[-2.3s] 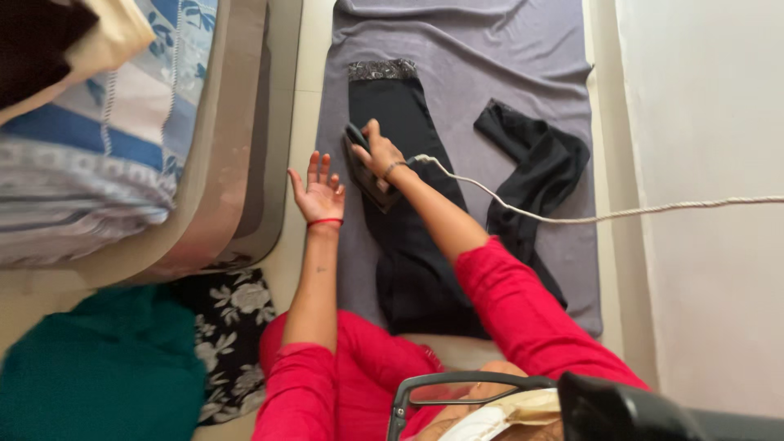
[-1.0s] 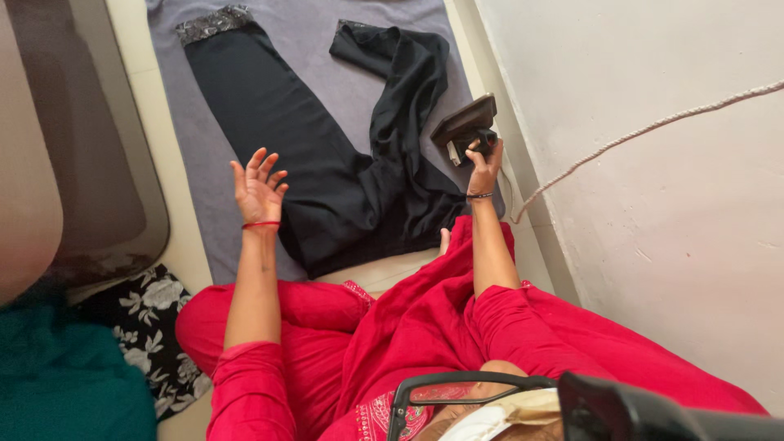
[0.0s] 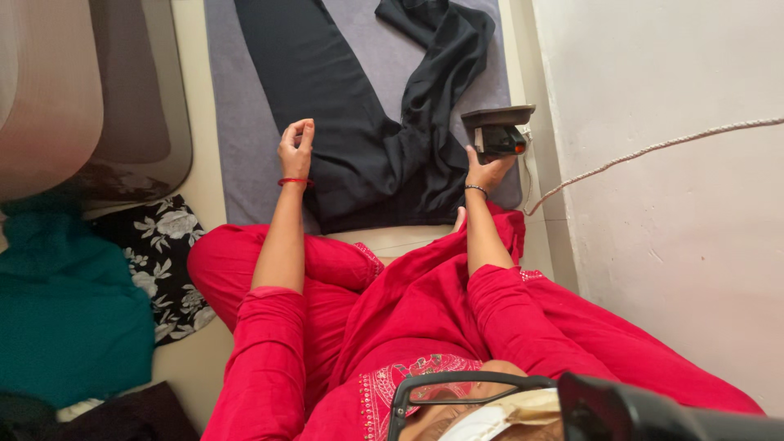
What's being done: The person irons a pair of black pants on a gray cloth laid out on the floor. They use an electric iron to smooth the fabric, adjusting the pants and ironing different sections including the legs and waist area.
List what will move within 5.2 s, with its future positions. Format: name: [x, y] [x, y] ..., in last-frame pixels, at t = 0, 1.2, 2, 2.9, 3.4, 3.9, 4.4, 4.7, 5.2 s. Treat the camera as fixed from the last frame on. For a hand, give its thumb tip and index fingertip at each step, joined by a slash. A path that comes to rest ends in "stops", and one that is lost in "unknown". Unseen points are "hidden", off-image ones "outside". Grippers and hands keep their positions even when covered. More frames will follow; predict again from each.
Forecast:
black pants with sequined cuffs: [374, 135] [362, 150] [366, 150] [375, 166] [344, 100] outside outside [342, 4] [340, 28]
left hand: [309, 123]/[310, 122] [328, 170]/[327, 165] [278, 53]/[263, 10] [347, 197]/[334, 145] [344, 10]/[322, 0] outside [336, 188]/[333, 174] [343, 189]/[340, 178] [314, 152]/[308, 154]
right hand: [469, 144]/[521, 145] [364, 213]/[359, 198] [410, 0]/outside [380, 184]/[383, 156] [374, 30]/[392, 19] unknown

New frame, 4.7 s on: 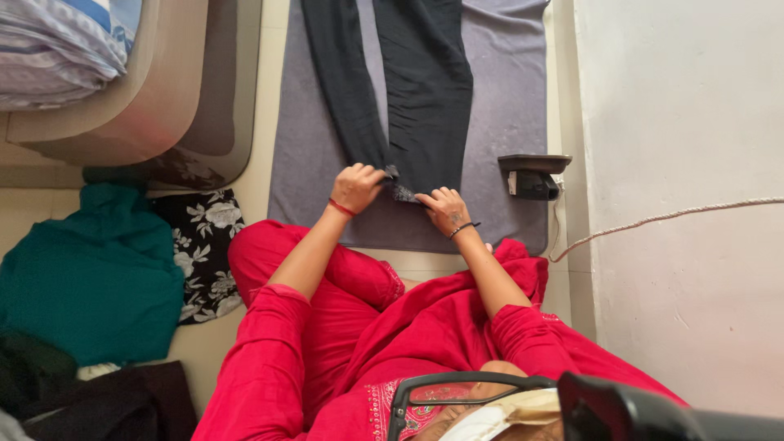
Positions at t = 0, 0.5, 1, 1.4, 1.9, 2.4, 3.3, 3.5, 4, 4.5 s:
black electric iron: [533, 175] [533, 175] [533, 175] [533, 175] [533, 175] [528, 151] [432, 136] [440, 123] [449, 55] [448, 29]
black pants with sequined cuffs: [404, 49] [398, 69] [400, 74] [398, 75] [391, 67] stops
left hand: [382, 187]/[382, 176] [362, 155]/[356, 157] [370, 152]/[354, 167] [325, 182]/[316, 176] [405, 199]/[406, 182] [407, 192]/[405, 175] [391, 161]/[382, 149] [393, 140]/[388, 136] [395, 130]/[395, 128] [393, 121]/[393, 119]
right hand: [428, 212]/[419, 196] [423, 182]/[426, 179] [393, 179]/[397, 156] [388, 189]/[390, 166] [494, 174]/[512, 179] [529, 161]/[549, 167] [434, 131]/[449, 130] [443, 117]/[456, 116] [455, 53]/[459, 55] [457, 20]/[465, 19]

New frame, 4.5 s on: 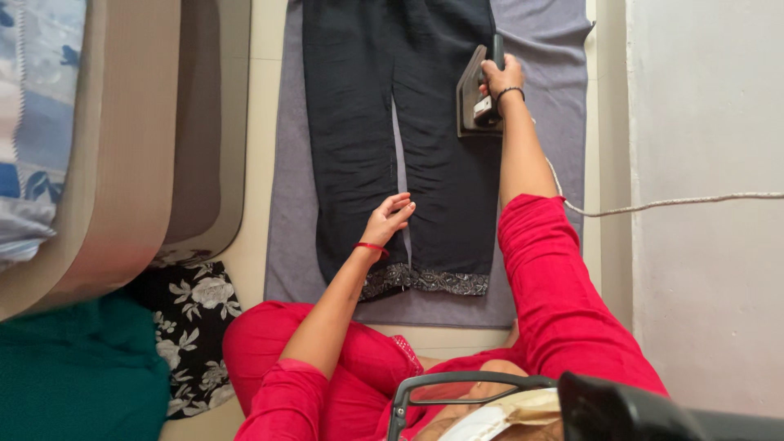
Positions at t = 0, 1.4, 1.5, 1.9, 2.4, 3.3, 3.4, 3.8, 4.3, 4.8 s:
black electric iron: [478, 93] [441, 101] [439, 99] [435, 147] [437, 214] [422, 111] [422, 112] [443, 174] [460, 221] [461, 236]
left hand: [410, 206]/[409, 195] [390, 191]/[397, 190] [387, 190]/[393, 187] [380, 181]/[383, 179] [379, 184]/[384, 182] [381, 182]/[387, 180] [380, 182]/[386, 179] [403, 193]/[408, 199] [415, 285]/[421, 268] [418, 220]/[405, 226]
right hand: [484, 65]/[493, 61] [438, 67]/[449, 73] [435, 64]/[447, 70] [433, 120]/[447, 119] [434, 192]/[446, 193] [420, 77]/[438, 70] [419, 80]/[436, 72] [435, 155]/[448, 146] [465, 225]/[464, 210] [444, 259]/[465, 240]

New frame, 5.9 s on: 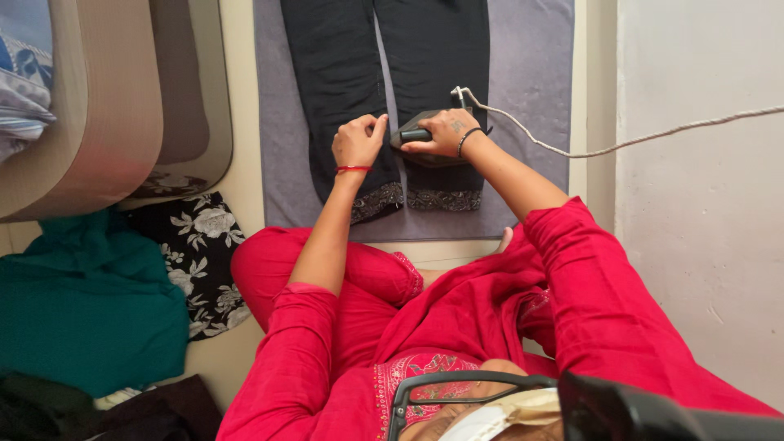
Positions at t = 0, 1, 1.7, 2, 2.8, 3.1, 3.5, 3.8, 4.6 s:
black electric iron: [426, 137] [433, 112] [451, 166] [441, 138] [433, 124] [433, 152] [425, 93] [418, 39] [424, 102]
right hand: [406, 151]/[430, 136] [404, 111]/[419, 97] [435, 187]/[457, 171] [421, 149]/[445, 137] [406, 105]/[434, 106] [414, 117]/[428, 137] [412, 40]/[420, 70] outside/[418, 17] [429, 60]/[426, 80]

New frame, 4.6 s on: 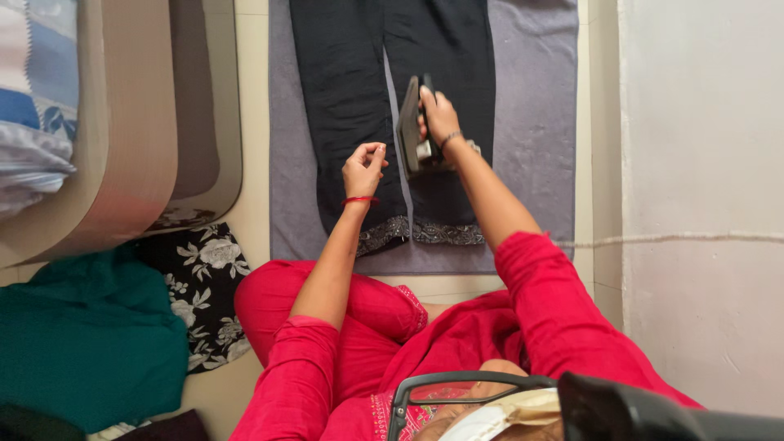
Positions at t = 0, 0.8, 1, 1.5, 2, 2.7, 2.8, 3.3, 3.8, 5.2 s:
black electric iron: [420, 129] [414, 113] [409, 80] [460, 51] [473, 120] [476, 99] [476, 79] [466, 21] [466, 100] [411, 77]
left hand: [382, 146]/[383, 147] [390, 152]/[390, 150] [393, 152]/[393, 151] [393, 150]/[393, 149] [402, 157]/[400, 156] [407, 164]/[404, 160] [409, 165]/[405, 157] [407, 170]/[404, 147] [405, 157]/[405, 147] [289, 131]/[291, 128]
right hand: [424, 89]/[422, 107] [408, 68]/[411, 90] [400, 30]/[406, 52] outside/[465, 24] [484, 77]/[481, 99] [488, 51]/[483, 75] [489, 28]/[485, 53] outside [476, 52]/[473, 77] [404, 28]/[408, 54]

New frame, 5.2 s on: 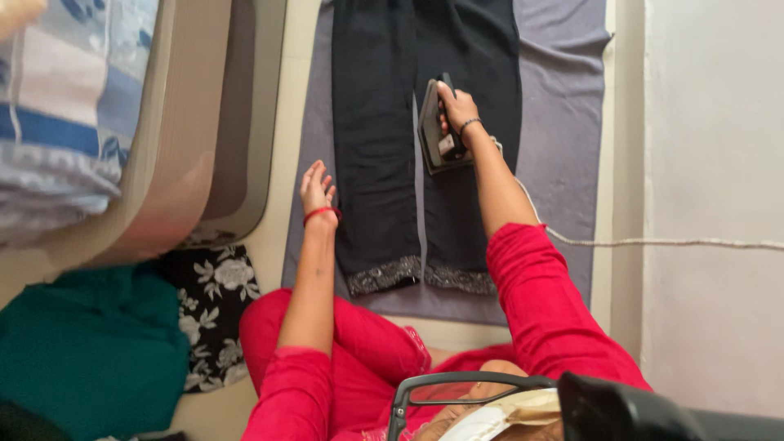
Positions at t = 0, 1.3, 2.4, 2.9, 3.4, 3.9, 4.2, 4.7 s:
black electric iron: [441, 127] [386, 218] [387, 114] [385, 116] [393, 191] [395, 214] [392, 217] [378, 173]
left hand: [320, 166]/[321, 163] [338, 164]/[340, 170] [330, 169]/[310, 157] [344, 208]/[315, 157] [360, 251]/[323, 196] [351, 234]/[322, 193] [343, 190]/[319, 174] [336, 172]/[326, 170]
right hand: [439, 84]/[440, 106] [391, 181]/[392, 196] [389, 65]/[390, 82] [388, 69]/[390, 86] [392, 150]/[392, 166] [397, 178]/[399, 190] [399, 186]/[399, 193] [384, 134]/[381, 146]

